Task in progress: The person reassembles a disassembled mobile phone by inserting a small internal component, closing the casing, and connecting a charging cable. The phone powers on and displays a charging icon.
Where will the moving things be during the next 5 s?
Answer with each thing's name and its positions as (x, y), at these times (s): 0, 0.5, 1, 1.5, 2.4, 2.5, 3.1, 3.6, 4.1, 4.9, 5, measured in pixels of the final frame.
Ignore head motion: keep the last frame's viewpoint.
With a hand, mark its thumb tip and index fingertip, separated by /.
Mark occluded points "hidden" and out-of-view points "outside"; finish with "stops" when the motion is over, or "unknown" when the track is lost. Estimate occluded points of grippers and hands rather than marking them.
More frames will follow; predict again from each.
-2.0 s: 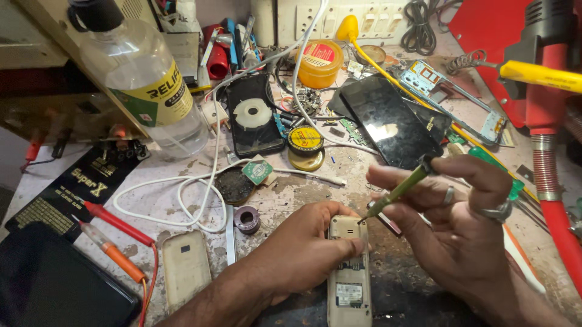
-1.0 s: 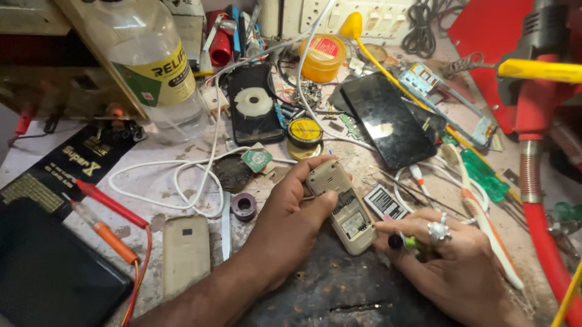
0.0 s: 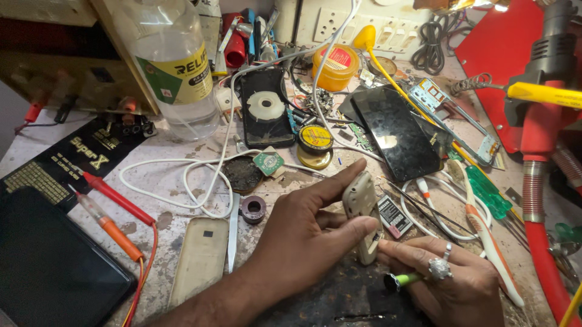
beige keypad mobile phone: (363, 216) (307, 163) (251, 136) (237, 143) (267, 157) (265, 155) (346, 211) (352, 234) (348, 263) stops
green precision screwdriver: (405, 279) (436, 246) (414, 233) (332, 192) (341, 166) (334, 166) (422, 171) (395, 213) (405, 213) (390, 221) (391, 218)
white charging cable: (215, 173) (215, 173) (215, 173) (129, 174) (212, 172) stops
left hand: (369, 224)/(360, 162) (300, 150)/(282, 109) (229, 106)/(208, 80) (221, 100)/(213, 80) (265, 128)/(254, 106) (266, 128)/(259, 105) (349, 217)/(353, 187) (358, 239)/(359, 207) (358, 242)/(359, 224) (360, 244)/(362, 224) (356, 243)/(358, 226)
right hand: (395, 265)/(385, 242) (419, 250)/(413, 222) (401, 233)/(395, 209) (326, 200)/(323, 188) (325, 178)/(336, 167) (322, 178)/(334, 169) (394, 184)/(388, 183) (384, 221)/(380, 210) (390, 231)/(383, 218) (376, 234)/(374, 223) (382, 234)/(373, 219)

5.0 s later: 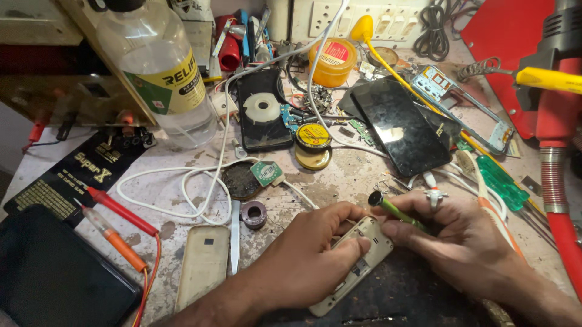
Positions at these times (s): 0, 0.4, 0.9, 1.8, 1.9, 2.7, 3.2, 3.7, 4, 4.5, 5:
beige keypad mobile phone: (355, 265) (354, 265) (352, 268) (351, 267) (350, 269) (350, 267) (352, 268) (351, 267) (349, 261) (353, 242) (359, 226)
green precision screwdriver: (400, 213) (453, 185) (443, 205) (431, 213) (426, 210) (425, 210) (420, 210) (411, 204) (439, 151) (366, 131) (378, 114)
left hand: (364, 243)/(365, 225) (363, 238)/(370, 217) (360, 242)/(372, 221) (362, 244)/(365, 217) (361, 244)/(362, 219) (363, 245)/(366, 228) (361, 245)/(366, 225) (365, 245)/(367, 224) (363, 236)/(362, 212) (364, 242)/(355, 207) (362, 240)/(341, 195)
right hand: (391, 231)/(382, 215) (447, 197)/(448, 172) (414, 215)/(500, 177) (439, 215)/(495, 189) (433, 215)/(495, 191) (409, 221)/(479, 196) (400, 224)/(466, 196) (393, 221)/(453, 193) (405, 173)/(445, 128) (359, 142)/(366, 133) (371, 124)/(378, 123)

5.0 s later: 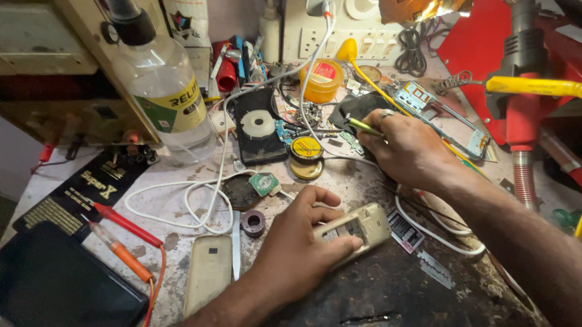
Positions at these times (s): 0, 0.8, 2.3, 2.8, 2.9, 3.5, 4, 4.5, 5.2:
beige keypad mobile phone: (353, 233) (354, 233) (355, 243) (353, 246) (353, 246) stops
green precision screwdriver: (366, 127) (388, 195) (435, 175) (409, 193) (407, 193) (402, 193) (397, 192) (394, 190) (391, 191)
left hand: (356, 246)/(335, 205) (350, 239)/(357, 206) (348, 243)/(356, 218) (344, 244)/(353, 222) (346, 243)/(354, 221) (345, 242)/(353, 221) (345, 243)/(350, 222) (344, 241)/(344, 223) (345, 242)/(344, 223)
right hand: (359, 136)/(366, 135) (377, 211)/(371, 210) (428, 178)/(423, 168) (399, 205)/(450, 168) (400, 205)/(449, 170) (392, 205)/(442, 166) (395, 201)/(433, 168) (385, 203)/(424, 163) (376, 209)/(416, 166)

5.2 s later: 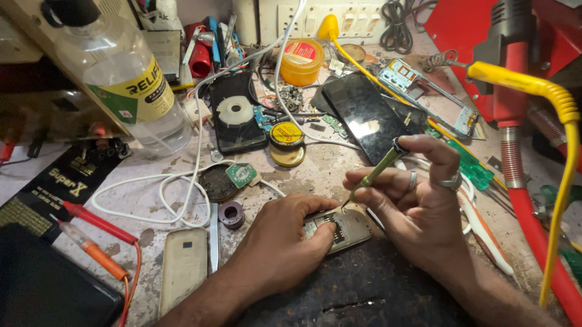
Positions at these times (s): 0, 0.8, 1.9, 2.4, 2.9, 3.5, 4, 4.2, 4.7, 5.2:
beige keypad mobile phone: (336, 231) (309, 179) (327, 183) (337, 198) (331, 201) (318, 177) (231, 132) (137, 107) (238, 141) (249, 137)
green precision screwdriver: (375, 174) hidden hidden (339, 166) stops
Samsung phone battery: (376, 218) hidden (378, 193) (370, 189) (342, 203) hidden hidden hidden hidden hidden
white charging cable: (193, 182) (193, 182) (193, 182) (193, 182) (193, 182) (193, 182) (193, 182) (193, 182) (273, 185) (276, 219)
left hand: (331, 227)/(331, 209) (306, 183)/(305, 173) (311, 175)/(338, 155) (320, 179)/(353, 171) (313, 180)/(344, 168) (316, 184)/(317, 144) (262, 145)/(229, 115) (153, 99)/(145, 82) (272, 164)/(218, 125) (274, 155)/(234, 117)
right hand: (362, 193)/(401, 146) (348, 185)/(348, 167) (394, 204)/(387, 171) (386, 181)/(368, 166) (356, 198)/(353, 177) (352, 216)/(350, 180) (422, 184)/(428, 175) (371, 193)/(374, 178) (309, 211)/(322, 203) (323, 259)/(330, 243)

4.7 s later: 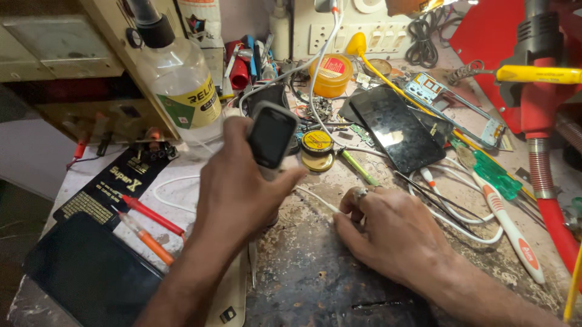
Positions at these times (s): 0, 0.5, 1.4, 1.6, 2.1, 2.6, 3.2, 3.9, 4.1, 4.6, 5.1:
beige keypad mobile phone: (270, 150) (279, 146) (318, 179) (321, 191) (320, 191) (318, 188) (326, 190) (323, 178) (329, 178) (320, 178) (324, 177)
white charging cable: (305, 191) (307, 221) (268, 145) (273, 154) (273, 153) (271, 148) (277, 159) (365, 173) (368, 168) (363, 160) (365, 162)
left hand: (301, 172)/(253, 135) (302, 164)/(267, 127) (334, 190)/(326, 152) (333, 196)/(337, 162) (332, 195)/(337, 163) (345, 206)/(320, 149) (354, 206)/(320, 141) (333, 198)/(311, 135) (336, 200)/(311, 126) (331, 200)/(320, 150) (333, 198)/(322, 150)
right hand: (334, 218)/(346, 211) (347, 265)/(354, 251) (368, 168)/(365, 149) (369, 172)/(362, 159) (369, 176)/(362, 160) (366, 176)/(362, 162) (365, 175)/(359, 164) (411, 149)/(408, 127) (428, 206)/(432, 186) (399, 268)/(405, 250) (403, 260)/(407, 247)

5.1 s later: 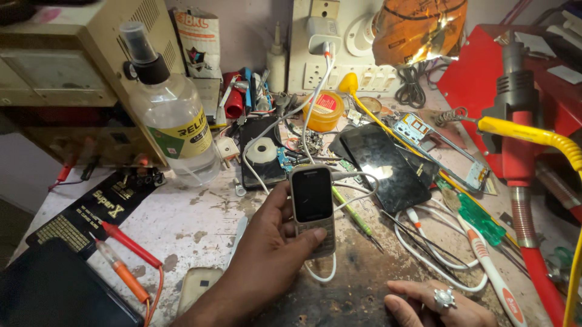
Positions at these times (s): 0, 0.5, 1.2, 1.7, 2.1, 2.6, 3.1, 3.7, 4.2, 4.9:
beige keypad mobile phone: (313, 211) (312, 214) (300, 193) (271, 169) (239, 175) (237, 167) (242, 165) (243, 170) (249, 173) (255, 174)
white charging cable: (353, 201) (352, 203) (339, 207) (317, 197) (294, 228) (321, 240) (314, 234) (324, 235) (323, 238) (317, 233)
small green-labelled box: hidden hidden hidden hidden (295, 196) (310, 204) outside hidden hidden hidden
left hand: (321, 233)/(313, 184) (319, 236)/(310, 187) (296, 207)/(292, 165) (269, 180)/(267, 145) (248, 168)/(255, 160) (259, 158)/(253, 159) (264, 159)/(257, 156) (272, 165)/(260, 165) (279, 170)/(261, 163) (277, 184)/(272, 160)
right hand: (391, 299)/(395, 284) (386, 294)/(390, 284) (389, 294)/(392, 281) (394, 293)/(398, 281) (402, 272)/(407, 254) (308, 214)/(303, 184) (372, 9)/outside outside (283, 77)/(283, 66) (287, 44)/(285, 42)

